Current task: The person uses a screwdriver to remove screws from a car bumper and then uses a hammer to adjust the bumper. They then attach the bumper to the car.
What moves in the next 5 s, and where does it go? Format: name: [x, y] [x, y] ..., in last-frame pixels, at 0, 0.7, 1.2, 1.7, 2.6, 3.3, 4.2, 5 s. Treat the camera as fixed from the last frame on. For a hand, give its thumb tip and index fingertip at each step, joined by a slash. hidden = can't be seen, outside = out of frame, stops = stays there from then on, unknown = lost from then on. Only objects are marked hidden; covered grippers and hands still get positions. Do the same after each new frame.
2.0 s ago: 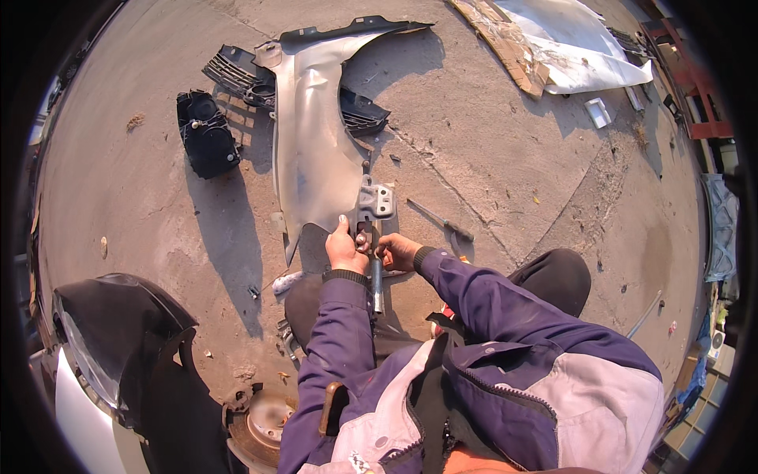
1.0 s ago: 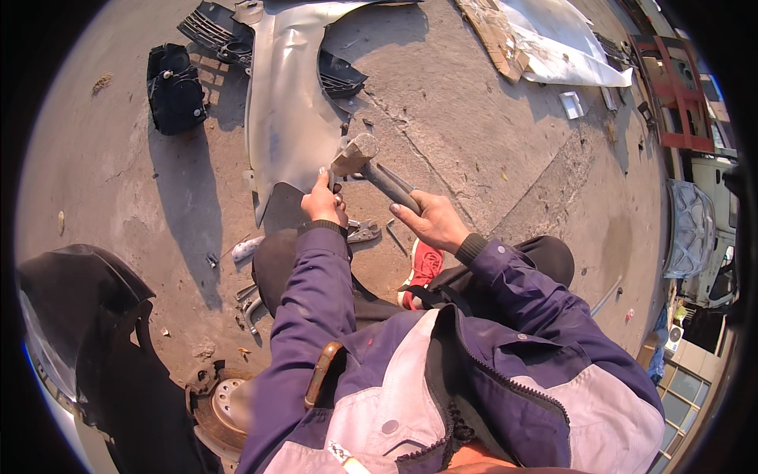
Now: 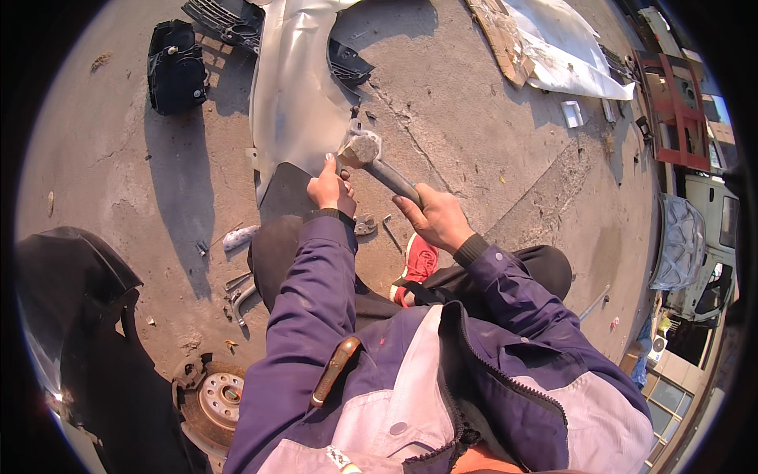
hammer with metal handle: [396, 182] [404, 144] [411, 136] [409, 153] [400, 117] [412, 132] [409, 184] [398, 197]
left hand: [329, 156]/[334, 164] [330, 154]/[336, 167] [329, 153]/[335, 167] [329, 153]/[331, 168] [329, 156]/[333, 170] [331, 167]/[337, 179] [356, 204]/[339, 195] [345, 200]/[358, 169]
right hand: [397, 201]/[417, 203] [417, 170]/[439, 178] [422, 163]/[443, 173] [420, 172]/[441, 184] [406, 141]/[423, 150] [415, 150]/[428, 163] [406, 198]/[416, 214] [393, 209]/[398, 224]

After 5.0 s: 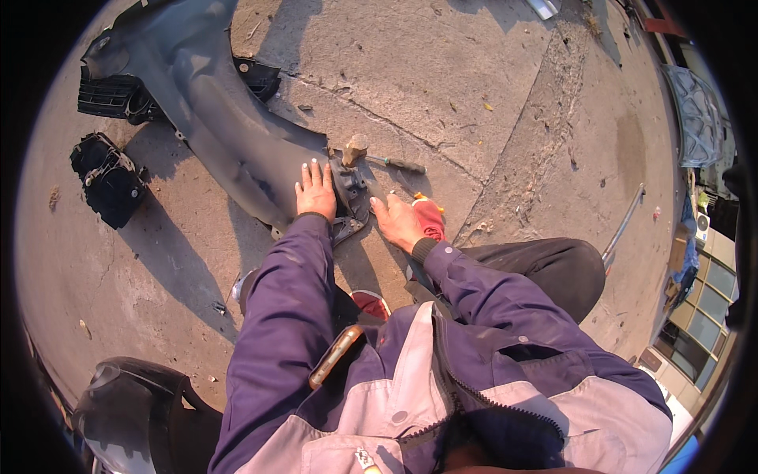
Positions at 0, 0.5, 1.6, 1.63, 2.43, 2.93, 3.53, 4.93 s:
silver car fender panel: [207, 107] [213, 107] [210, 94] [208, 91] [190, 117] stops
hammer with metal handle: [372, 184] [376, 173] [430, 166] [430, 166] [430, 166] [430, 166] [430, 166] hidden
left hand: [327, 200]/[325, 163] [324, 193]/[326, 165] [309, 175]/[289, 143] [295, 174]/[280, 143] [245, 208]/[222, 198] [186, 407]/[178, 408] outside outside
right hand: [372, 198]/[386, 208] [371, 187]/[384, 199] [405, 161]/[409, 154] [394, 161]/[397, 153] [344, 201]/[340, 196] [346, 192]/[348, 190] [340, 214]/[338, 212] outside

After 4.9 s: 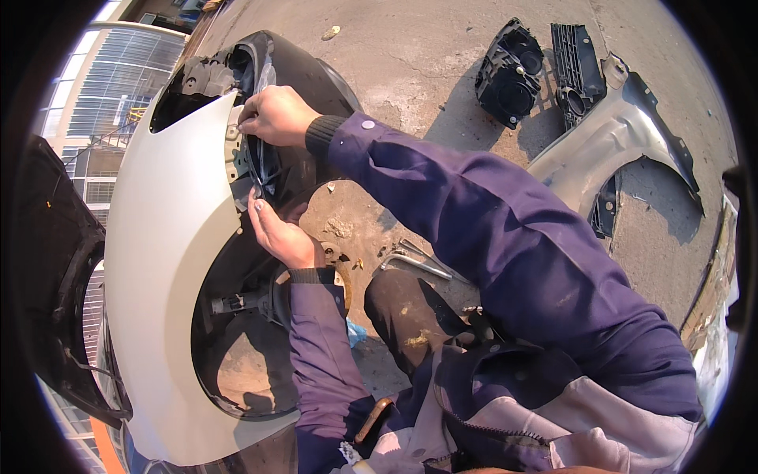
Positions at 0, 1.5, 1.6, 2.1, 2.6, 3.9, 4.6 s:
left hand: [254, 202]/[256, 186] [258, 210]/[262, 192] [258, 209]/[261, 193] [258, 209]/[262, 191] [256, 208]/[263, 187] [254, 186]/[251, 171] [255, 186]/[252, 161]

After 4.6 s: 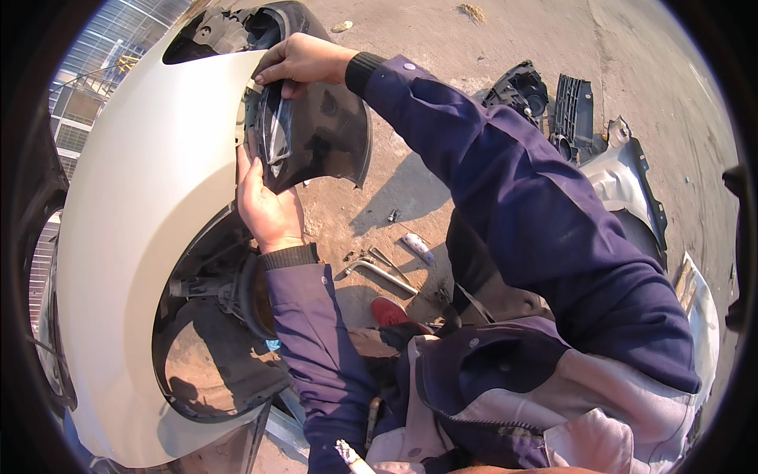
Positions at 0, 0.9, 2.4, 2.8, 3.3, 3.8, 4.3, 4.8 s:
L-shaped silver socket wrench: [383, 274] [383, 274] [383, 274] [383, 274] [383, 274] [376, 270] [375, 269] [407, 180]
left hand: [256, 161]/[255, 132] [246, 163]/[243, 135] [242, 164]/[249, 137] [240, 163]/[247, 136] [242, 155]/[248, 130] [247, 156]/[256, 125] [254, 165]/[256, 131] [253, 164]/[256, 140]
right hand: [260, 80]/[258, 77] [243, 139]/[240, 133] [249, 146]/[240, 140] [244, 145]/[243, 140] [250, 126]/[254, 115] [395, 280]/[401, 279] [394, 289]/[402, 286] [413, 218]/[407, 237]

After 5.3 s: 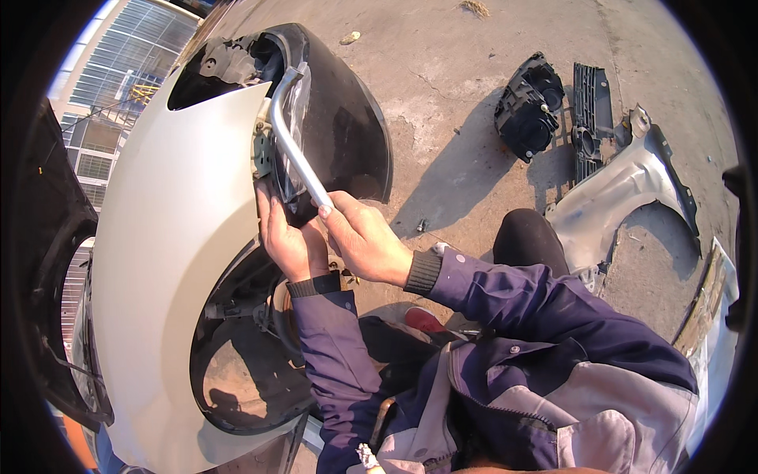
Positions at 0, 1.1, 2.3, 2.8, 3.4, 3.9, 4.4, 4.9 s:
L-shaped silver socket wrench: [296, 156] [278, 169] [286, 160] [305, 185] [279, 208] [283, 211] [435, 221] [471, 305]
left hand: [272, 200]/[270, 176] [267, 204]/[280, 198] [288, 199]/[276, 195] [292, 217]/[269, 206] [307, 238]/[281, 220] [309, 245]/[285, 224] [261, 199]/[269, 178] [278, 207]/[304, 189]
right hand: [324, 208]/[322, 214] [297, 210]/[293, 230] [285, 202]/[290, 225] [311, 252]/[304, 257] [299, 272]/[293, 239] [305, 283]/[301, 252] [436, 255]/[443, 263] [470, 285]/[478, 289]

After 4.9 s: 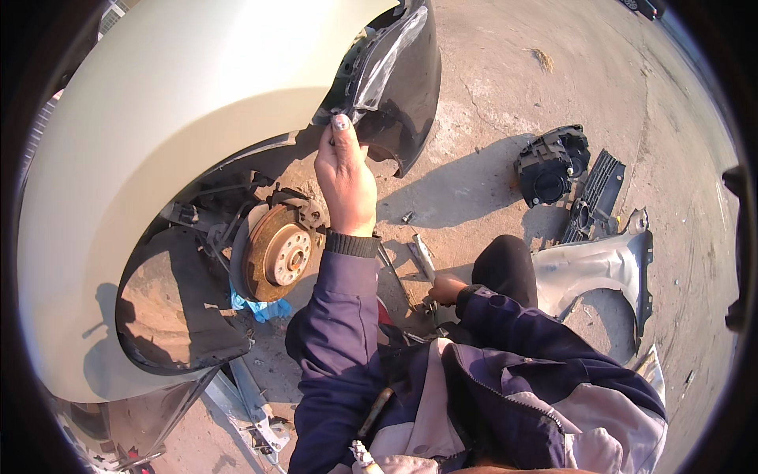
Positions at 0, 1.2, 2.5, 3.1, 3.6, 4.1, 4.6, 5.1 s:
L-shaped silver socket wrench: [432, 310] [450, 301] stops
black car bumper: [403, 83] [429, 60] [430, 77] stops
left hand: [332, 117]/[356, 118] [338, 116]/[333, 86] [302, 79]/[290, 61] [295, 79]/[281, 53] [295, 84]/[288, 51] [327, 105]/[307, 61] [338, 97]/[320, 53] [353, 97]/[338, 52]
right hand: [432, 292]/[437, 299] [375, 125]/[371, 110] [371, 137]/[365, 131] [371, 135]/[367, 122] [374, 134]/[368, 125] [378, 136]/[369, 131] stops

